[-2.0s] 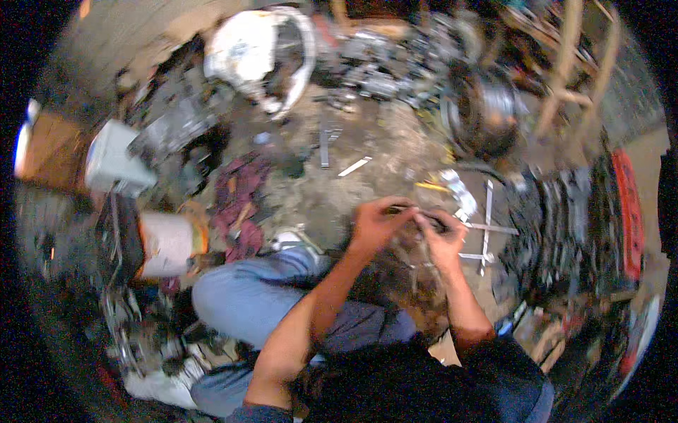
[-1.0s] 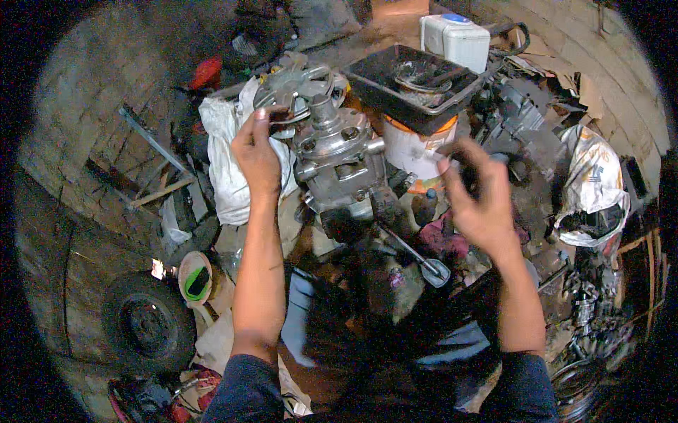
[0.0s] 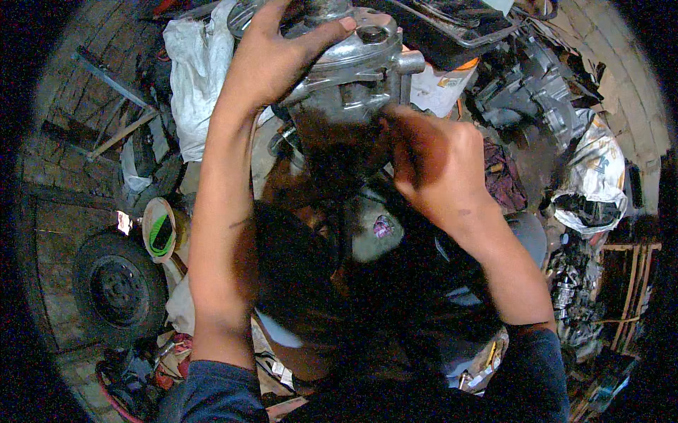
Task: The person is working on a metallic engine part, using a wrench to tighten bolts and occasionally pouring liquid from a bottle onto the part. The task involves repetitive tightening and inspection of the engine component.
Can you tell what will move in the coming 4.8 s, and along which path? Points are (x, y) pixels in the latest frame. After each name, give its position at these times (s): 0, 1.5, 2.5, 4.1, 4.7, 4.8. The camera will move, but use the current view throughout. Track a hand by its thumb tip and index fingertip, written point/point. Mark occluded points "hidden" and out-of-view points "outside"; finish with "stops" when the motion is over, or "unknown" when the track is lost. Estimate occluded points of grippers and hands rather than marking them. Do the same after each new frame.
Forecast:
small thin metal tool: (378, 114) (383, 96) (393, 85) (410, 76) (385, 91) (410, 73)
silver metal gearbox housing: (344, 93) (346, 83) (348, 77) stops
left hand: (353, 27)/outside (359, 17)/outside (352, 17)/outside (346, 15)/outside (351, 12)/outside (352, 14)/outside
right hand: (403, 138)/(390, 116) (400, 109)/(401, 107) (413, 110)/(414, 101) (411, 94)/(417, 95) (399, 106)/(404, 104) (416, 89)/(419, 90)

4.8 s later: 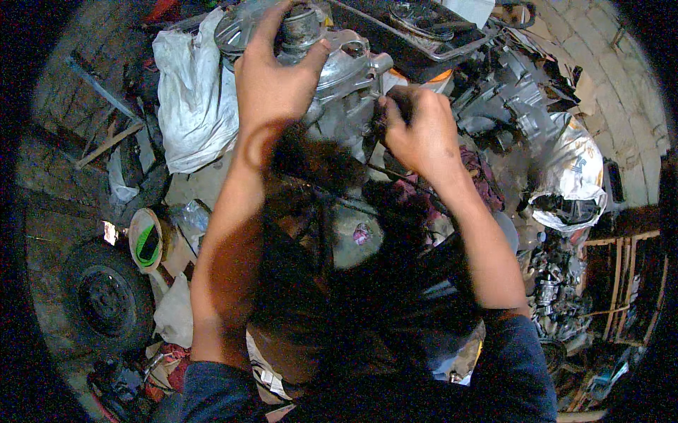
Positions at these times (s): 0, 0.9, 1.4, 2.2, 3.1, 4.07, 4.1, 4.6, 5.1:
small thin metal tool: (381, 91) (381, 97) (363, 116) (357, 113) (353, 108) (361, 107) (358, 110) (348, 115) (340, 109)
left hand: (330, 41)/(300, 2) (324, 41)/(300, 4) (320, 41)/(301, 0) (322, 43)/(303, 0) (317, 45)/(303, 1) (310, 44)/(296, 5) (308, 44)/(293, 6) (304, 40)/(296, 3) (311, 40)/outside
right hand: (387, 105)/(390, 105) (399, 106)/(401, 99) (382, 122)/(378, 117) (367, 134)/(370, 117) (357, 133)/(361, 121) (378, 113)/(377, 108) (376, 114)/(374, 107) (362, 119)/(363, 113) (355, 120)/(356, 122)

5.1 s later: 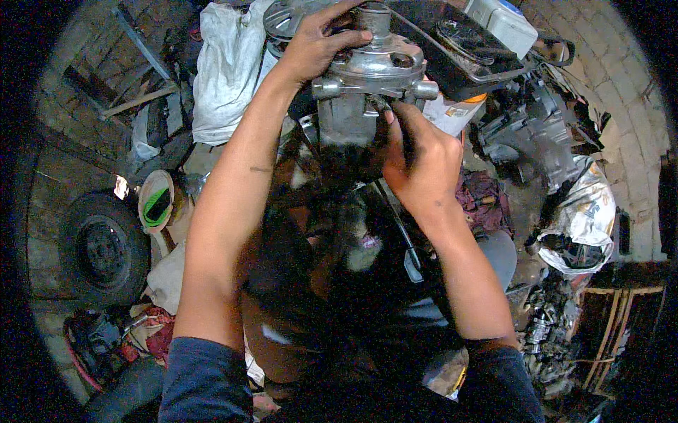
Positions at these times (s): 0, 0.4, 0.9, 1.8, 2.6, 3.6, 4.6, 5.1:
small thin metal tool: (382, 107) (381, 104) (383, 105) (383, 111) (393, 125) (406, 116) (424, 111) (409, 108)
right hand: (394, 120)/(395, 123) (386, 131)/(391, 122) (391, 132)/(394, 122) (389, 128)/(395, 123) (406, 135)/(415, 141) (412, 135)/(414, 123) (432, 129)/(437, 118) (414, 119)/(423, 120)

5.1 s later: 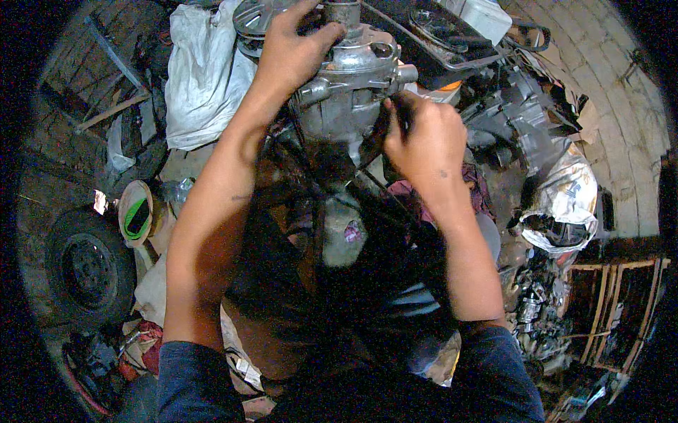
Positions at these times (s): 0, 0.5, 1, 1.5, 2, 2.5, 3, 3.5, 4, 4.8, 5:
small thin metal tool: (385, 97) (396, 91) (406, 77) (401, 84) (400, 79) (397, 80) (388, 104) (404, 100) (396, 88) (404, 69) (396, 76)
left hand: (331, 29)/outside (338, 28)/outside (335, 27)/outside (336, 29)/outside (336, 29)/outside (330, 29)/outside (334, 25)/outside (337, 4)/outside (332, 0)/(314, 6) outside/(322, 4) (338, 1)/(321, 7)
right hand: (390, 109)/(399, 109) (397, 104)/(404, 109) (412, 86)/(415, 92) (405, 100)/(408, 97) (403, 98)/(408, 92) (401, 100)/(406, 91) (401, 115)/(405, 112) (407, 114)/(416, 99) (398, 108)/(401, 114) (410, 87)/(412, 82) (408, 90)/(407, 90)

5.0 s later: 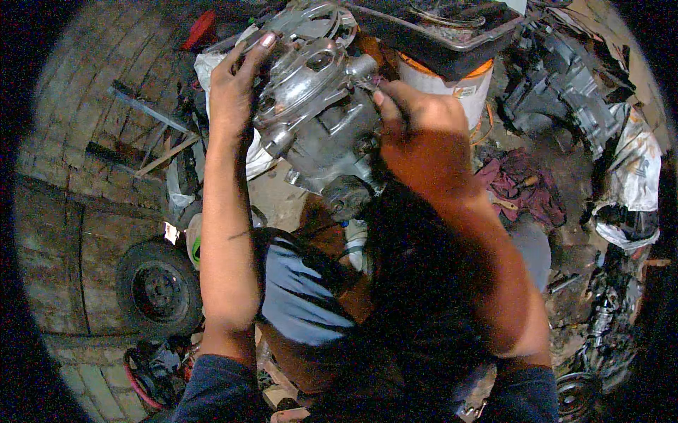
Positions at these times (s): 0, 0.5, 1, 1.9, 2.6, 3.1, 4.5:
small thin metal tool: (368, 87) (370, 84) (371, 86) (364, 110) (370, 110) (366, 92) (367, 97)
left hand: (270, 37)/(272, 43) (280, 37)/(280, 38) (283, 40)/(282, 38) (281, 42)/(286, 39) (283, 41)/(286, 38) (282, 39)/(284, 42) (282, 41)/(283, 42)
right hand: (385, 99)/(387, 98) (383, 92)/(385, 91) (392, 94)/(385, 85) (392, 119)/(392, 106) (382, 112)/(390, 93) (371, 100)/(376, 96) (377, 110)/(379, 101)

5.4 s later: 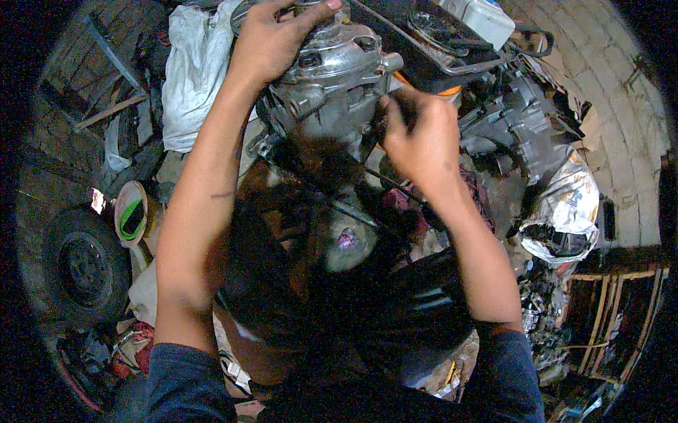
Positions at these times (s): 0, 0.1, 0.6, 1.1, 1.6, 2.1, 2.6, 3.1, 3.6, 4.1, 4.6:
small thin metal tool: (386, 90) (358, 107) (360, 108) (363, 105) (360, 112) (366, 109) (384, 92) (386, 93) (388, 101) hidden hidden
silver metal gearbox housing: (332, 90) (328, 90) (328, 89) (331, 87) (329, 92) (333, 88) (331, 89) (331, 89) (329, 90) (344, 93) (348, 86)
left hand: (330, 5)/(323, 9) (330, 4)/(322, 8) (330, 5)/(318, 10) (332, 3)/(320, 11) (330, 11)/(301, 6) (334, 7)/(313, 4) (334, 6)/(313, 6) (333, 6)/(313, 9) (329, 7)/(307, 2) (340, 57)/(313, 1) (337, 95)/(335, 41)
right hand: (379, 108)/(382, 111) (366, 119)/(373, 119) (372, 116)/(379, 120) (372, 118)/(380, 121) (364, 120)/(374, 121) (377, 109)/(386, 111) (394, 96)/(401, 103) (392, 100)/(398, 103) (397, 102)/(402, 100) (476, 162)/(473, 159) (396, 178)/(412, 161)

